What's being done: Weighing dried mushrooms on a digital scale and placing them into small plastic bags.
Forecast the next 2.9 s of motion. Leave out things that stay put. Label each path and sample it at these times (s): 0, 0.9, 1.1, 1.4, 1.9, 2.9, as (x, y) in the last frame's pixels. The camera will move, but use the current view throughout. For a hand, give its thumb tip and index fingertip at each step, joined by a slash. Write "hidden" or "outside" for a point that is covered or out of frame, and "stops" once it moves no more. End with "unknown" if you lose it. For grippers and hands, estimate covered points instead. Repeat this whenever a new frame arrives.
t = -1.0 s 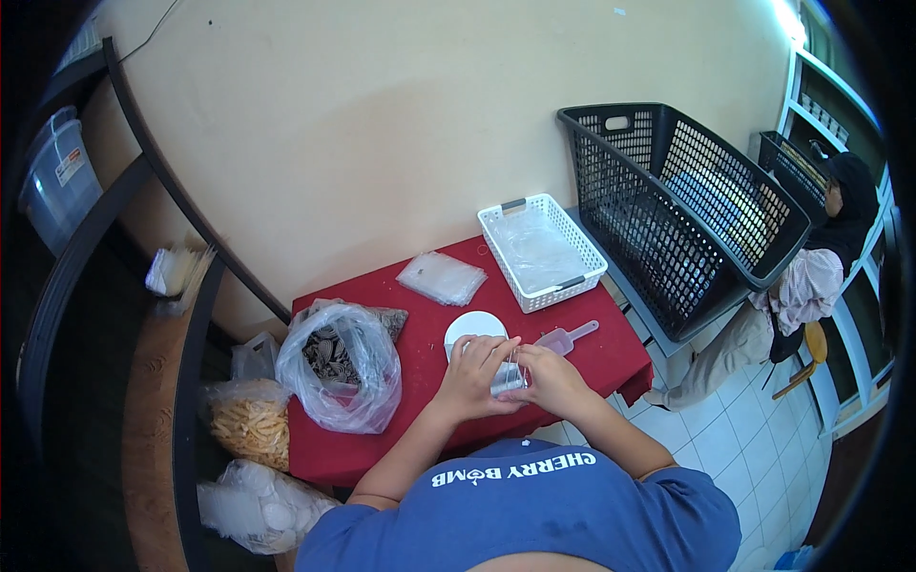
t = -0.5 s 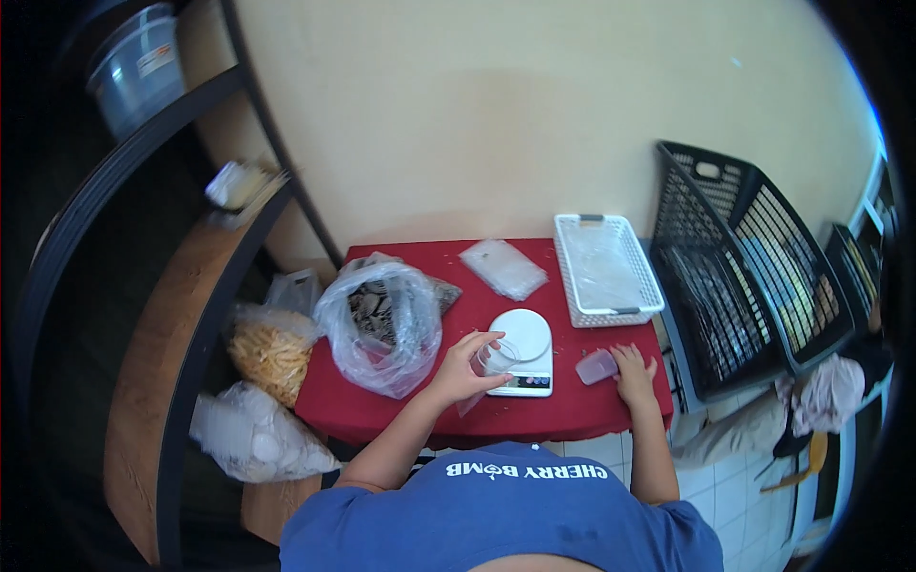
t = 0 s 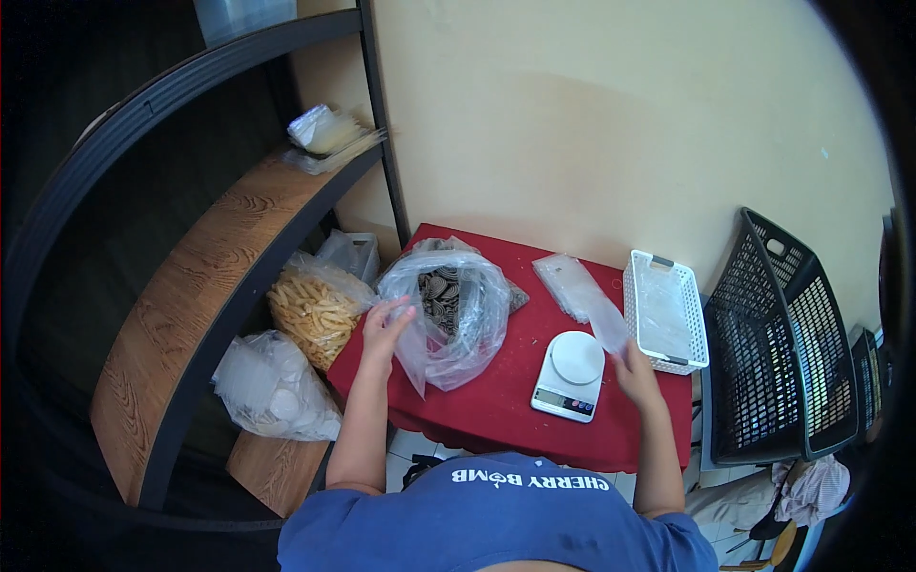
small clear plastic bag: (409, 350) (393, 253) (381, 314) (378, 344) (396, 348) (406, 363)
translucent plastic scoop: (611, 330) (575, 166) (576, 212) (606, 252) hidden hidden
large plastic bag of dried mushrooms: (448, 310) (468, 245) (472, 279) (465, 300) stops
left hand: (410, 313)/(405, 301) (368, 196)/(407, 199) (342, 267)/(398, 262) (351, 314)/(394, 293) (370, 324)/(422, 303) (386, 342)/(436, 322)
right hand: (612, 355)/(623, 348) (550, 190)/(545, 184) (558, 238)/(553, 232) (595, 292)/(611, 284) (471, 335)/(481, 337) (461, 319)/(468, 314)

